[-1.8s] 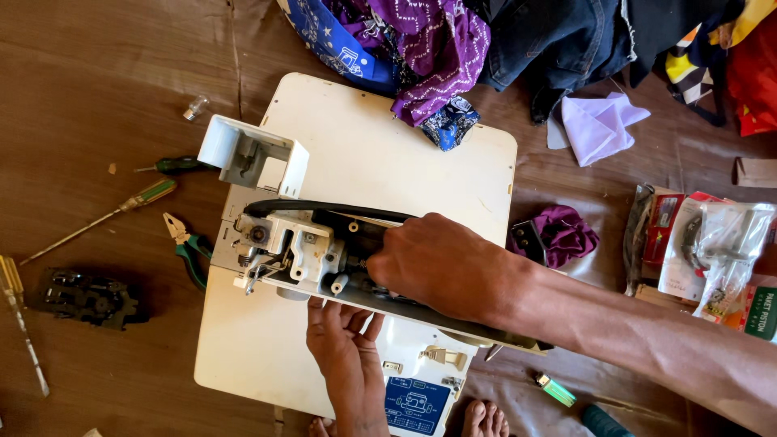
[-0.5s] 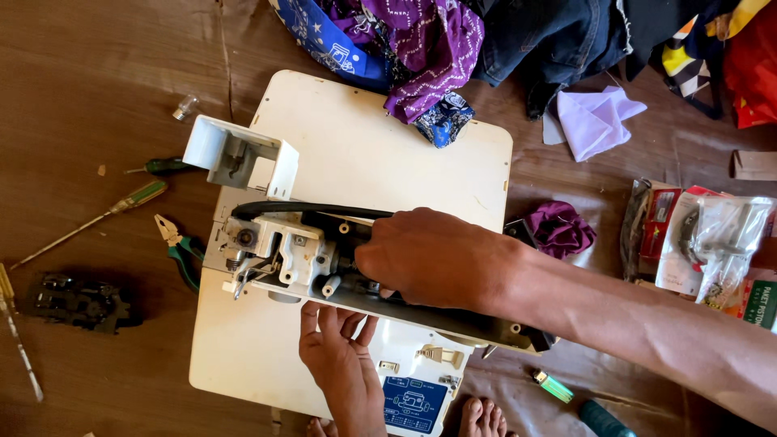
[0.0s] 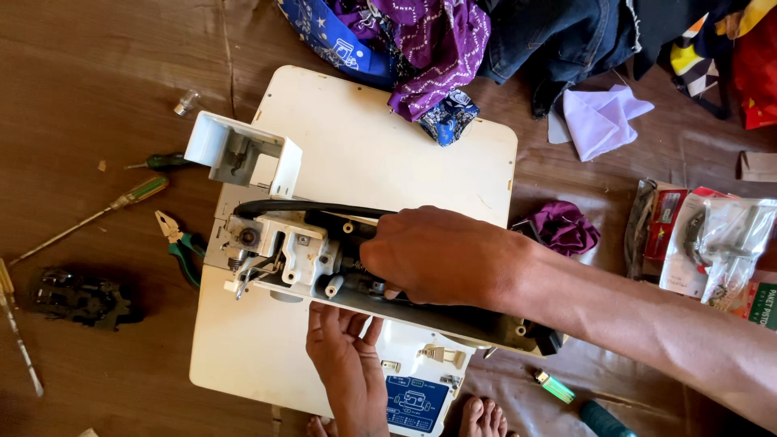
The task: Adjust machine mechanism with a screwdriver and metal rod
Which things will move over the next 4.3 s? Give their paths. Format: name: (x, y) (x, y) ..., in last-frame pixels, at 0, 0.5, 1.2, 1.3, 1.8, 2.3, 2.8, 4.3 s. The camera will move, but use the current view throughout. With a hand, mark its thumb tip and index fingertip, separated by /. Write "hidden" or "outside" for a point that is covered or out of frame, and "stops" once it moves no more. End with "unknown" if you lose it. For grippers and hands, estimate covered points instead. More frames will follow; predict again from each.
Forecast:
left hand: (333, 299)/(332, 287) (338, 299)/(338, 294) (327, 305)/(325, 302) (326, 306)/(324, 302) (332, 299)/(333, 285) (334, 308)/(339, 302) (330, 303)/(326, 289) (373, 309)/(327, 295)
right hand: (394, 292)/(395, 280) (394, 292)/(395, 275) (396, 277)/(398, 281) (398, 276)/(397, 284) (393, 273)/(400, 280) (394, 276)/(398, 279) (399, 274)/(398, 277) (389, 297)/(397, 326)

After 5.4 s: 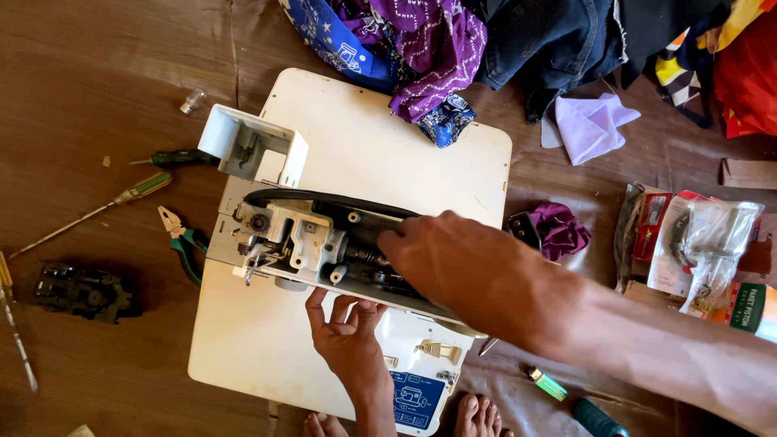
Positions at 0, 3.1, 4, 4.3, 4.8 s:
left hand: (369, 295)/(332, 285) (303, 348)/(303, 332) (332, 397)/(331, 381) (315, 337)/(328, 324) (344, 295)/(353, 292)
right hand: (440, 261)/(416, 268) (335, 425)/(337, 417) (397, 418)/(388, 398) (394, 321)/(384, 309) (424, 279)/(380, 271)

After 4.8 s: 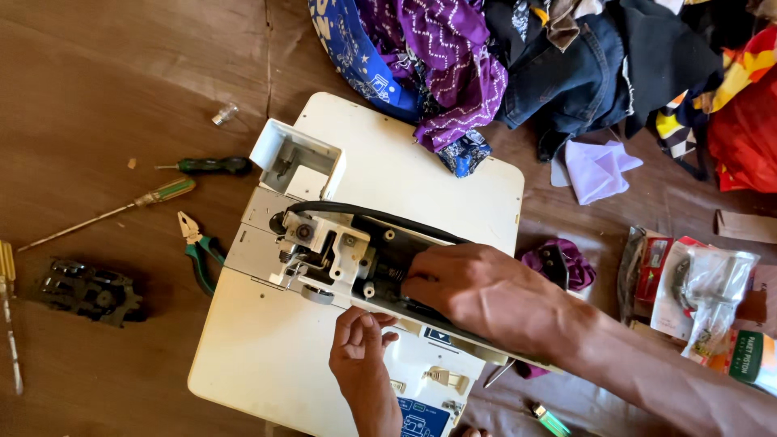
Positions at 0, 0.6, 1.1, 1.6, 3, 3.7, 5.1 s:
left hand: (369, 313)/(375, 310) (376, 311)/(385, 312) (384, 310)/(383, 313) (386, 310)/(378, 309) (378, 313)/(373, 306) (387, 313)/(377, 306) (394, 316)/(379, 311)
right hand: (454, 301)/(410, 290) (413, 294)/(414, 302) (407, 303)/(428, 314) (414, 305)/(434, 314) (413, 296)/(413, 302) (425, 290)/(416, 298) (423, 303)/(417, 302)

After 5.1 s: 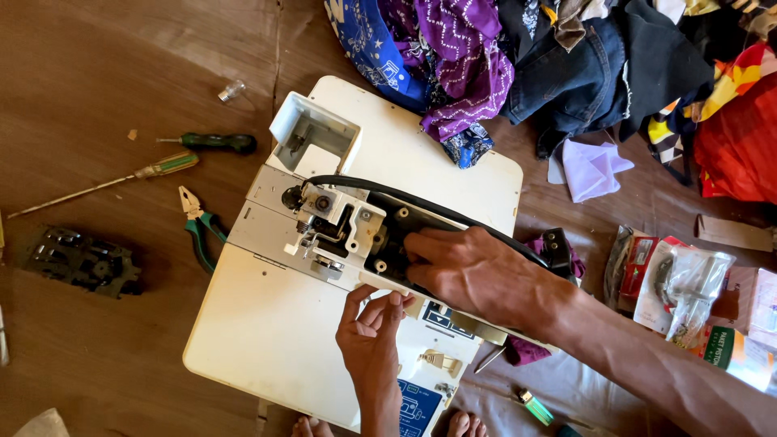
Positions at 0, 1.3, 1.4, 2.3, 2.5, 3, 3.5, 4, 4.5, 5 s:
right hand: (430, 280)/(424, 279) (428, 276)/(428, 279) (424, 275)/(426, 280) (429, 275)/(430, 281) (427, 274)/(430, 279) (428, 279)/(423, 279) (429, 275)/(434, 282) (437, 270)/(420, 272) (427, 272)/(427, 279) (452, 270)/(434, 279)

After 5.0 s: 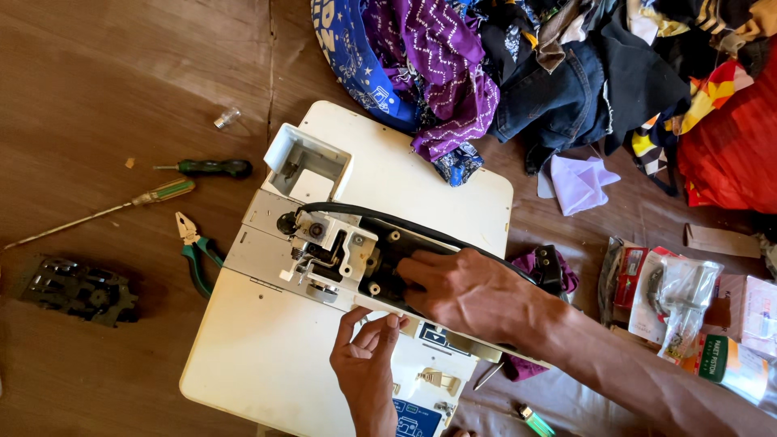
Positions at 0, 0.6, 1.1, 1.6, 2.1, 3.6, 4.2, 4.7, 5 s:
right hand: (447, 290)/(429, 300) (458, 290)/(480, 319) (450, 294)/(465, 313) (421, 298)/(418, 297) (439, 289)/(421, 290) (427, 293)/(433, 301) (436, 289)/(422, 296) (432, 289)/(420, 297) (431, 289)/(434, 299)

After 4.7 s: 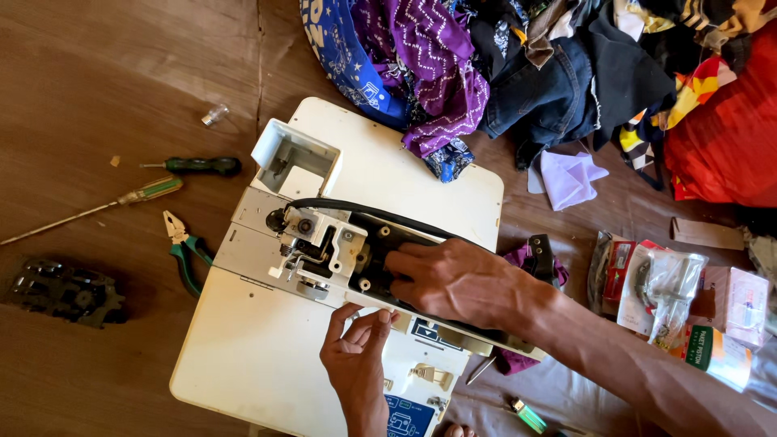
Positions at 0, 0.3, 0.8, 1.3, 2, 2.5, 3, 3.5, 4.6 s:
metal rod screwdriver: (481, 368) (481, 368) (481, 368) (481, 368) (481, 368) (481, 368) (481, 368) (533, 345) outside
left hand: (388, 311)/(368, 308) (388, 311)/(369, 308) (387, 311)/(370, 307) (389, 311)/(369, 308) (389, 312)/(370, 306) (386, 321)/(372, 309) (396, 333)/(383, 314) (514, 402)/(517, 392) (393, 393)/(388, 359)
right hand: (422, 283)/(409, 291) (421, 284)/(424, 293) (416, 287)/(423, 294) (421, 282)/(418, 289) (416, 281)/(422, 293) (449, 304)/(434, 290) (623, 344)/(615, 336) (562, 347)/(542, 328) outside

